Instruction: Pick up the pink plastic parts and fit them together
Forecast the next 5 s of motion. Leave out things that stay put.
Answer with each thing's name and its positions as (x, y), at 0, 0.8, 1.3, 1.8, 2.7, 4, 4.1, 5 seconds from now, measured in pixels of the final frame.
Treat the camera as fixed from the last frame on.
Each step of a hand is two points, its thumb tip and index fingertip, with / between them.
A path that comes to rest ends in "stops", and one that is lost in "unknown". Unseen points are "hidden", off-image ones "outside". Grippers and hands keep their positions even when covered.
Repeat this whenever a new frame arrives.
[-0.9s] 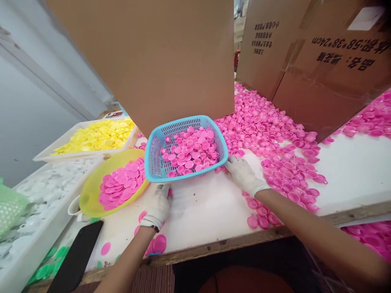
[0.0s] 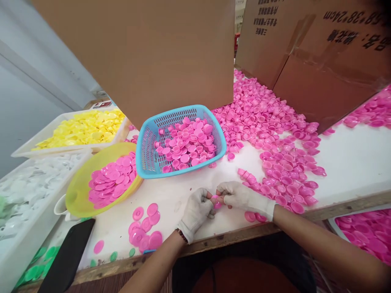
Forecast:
pink plastic disc: (153, 208) (153, 208) (153, 208) (156, 205) (206, 205) (217, 197) stops
left hand: (217, 198)/(212, 199) (221, 196)/(212, 198) (216, 204)/(211, 200) (155, 207)/(156, 201) (209, 205)/(206, 206) (224, 198)/(214, 201) (225, 199)/(214, 200) (221, 195)/(215, 201)
right hand: (219, 199)/(219, 199) (214, 201)/(214, 198) (217, 203)/(213, 200) (250, 183)/(242, 184) (208, 205)/(210, 205) (214, 201)/(210, 203) (214, 200)/(209, 202) (217, 201)/(213, 202)

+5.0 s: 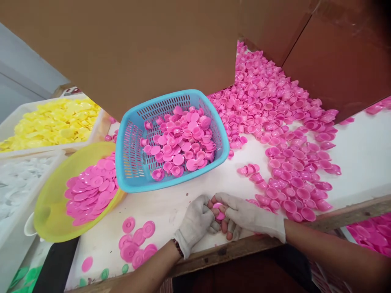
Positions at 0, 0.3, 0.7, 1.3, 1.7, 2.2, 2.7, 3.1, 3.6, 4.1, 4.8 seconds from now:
pink plastic disc: (218, 208) (218, 209) (217, 221) hidden hidden hidden hidden hidden hidden hidden hidden
pink plastic disc: (148, 229) (148, 229) (148, 229) (153, 222) (203, 221) (219, 211) (218, 209) (216, 212) hidden hidden hidden
pink plastic cup part: hidden hidden hidden (255, 209) (219, 214) (217, 205) (221, 216) (220, 220) hidden hidden hidden
pink plastic disc: (128, 225) (128, 225) (128, 225) (128, 225) (128, 225) (128, 225) (128, 225) (128, 225) (127, 220) (210, 212) (222, 204)
pink plastic cup part: hidden hidden hidden hidden hidden hidden hidden hidden (258, 229) (218, 213) (224, 213)
left hand: (222, 205)/(215, 209) (224, 208)/(216, 209) (216, 218)/(213, 213) (152, 224)/(153, 220) (204, 221)/(197, 221) (221, 207)/(214, 208) (226, 212)/(215, 205) (213, 216)/(207, 207) (126, 218)/(126, 220) (201, 221)/(210, 222) (226, 206)/(220, 207)
right hand: (218, 210)/(213, 210) (217, 209)/(212, 209) (215, 214)/(218, 221) (261, 203)/(255, 204) (227, 208)/(219, 207) (219, 207)/(218, 208) (214, 207)/(217, 206) (219, 217)/(219, 216) (262, 224)/(258, 229) (214, 212)/(213, 219) (222, 212)/(222, 205)

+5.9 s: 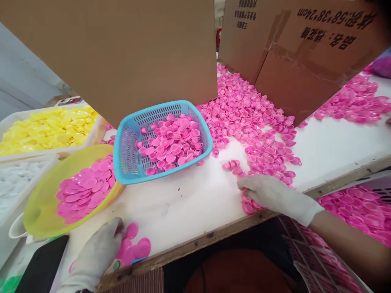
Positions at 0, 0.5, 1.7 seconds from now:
pink plastic disc: hidden (173, 200) (209, 200)
pink plastic cup part: (246, 193) (210, 205) (213, 206)
pink plastic disc: (132, 230) (133, 234) (152, 201)
left hand: (120, 231)/(122, 233) (174, 200)/(177, 201) (214, 203)/(209, 201)
right hand: (246, 191)/(245, 194) (206, 196)/(206, 201) (211, 199)/(211, 201)

